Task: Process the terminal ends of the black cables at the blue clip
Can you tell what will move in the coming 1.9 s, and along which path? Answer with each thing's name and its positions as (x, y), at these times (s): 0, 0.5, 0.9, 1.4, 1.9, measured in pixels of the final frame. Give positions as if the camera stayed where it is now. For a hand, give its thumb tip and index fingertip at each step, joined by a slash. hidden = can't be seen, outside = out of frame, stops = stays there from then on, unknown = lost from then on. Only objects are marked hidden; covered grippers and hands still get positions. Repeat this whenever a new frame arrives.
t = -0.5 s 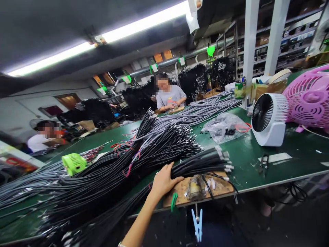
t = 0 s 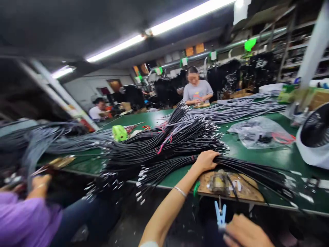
bundle of black cables with red tie: (205, 161) (189, 156) (185, 174) (184, 165) (184, 165)
left hand: (218, 160)/(218, 155) (188, 158)/(183, 152) (172, 175)/(170, 169) (164, 164)/(169, 158) (173, 168)/(178, 158)
right hand: (224, 231)/(218, 225) (222, 162)/(221, 151) (230, 169)/(227, 155) (231, 169)/(227, 157) (228, 157)/(226, 151)

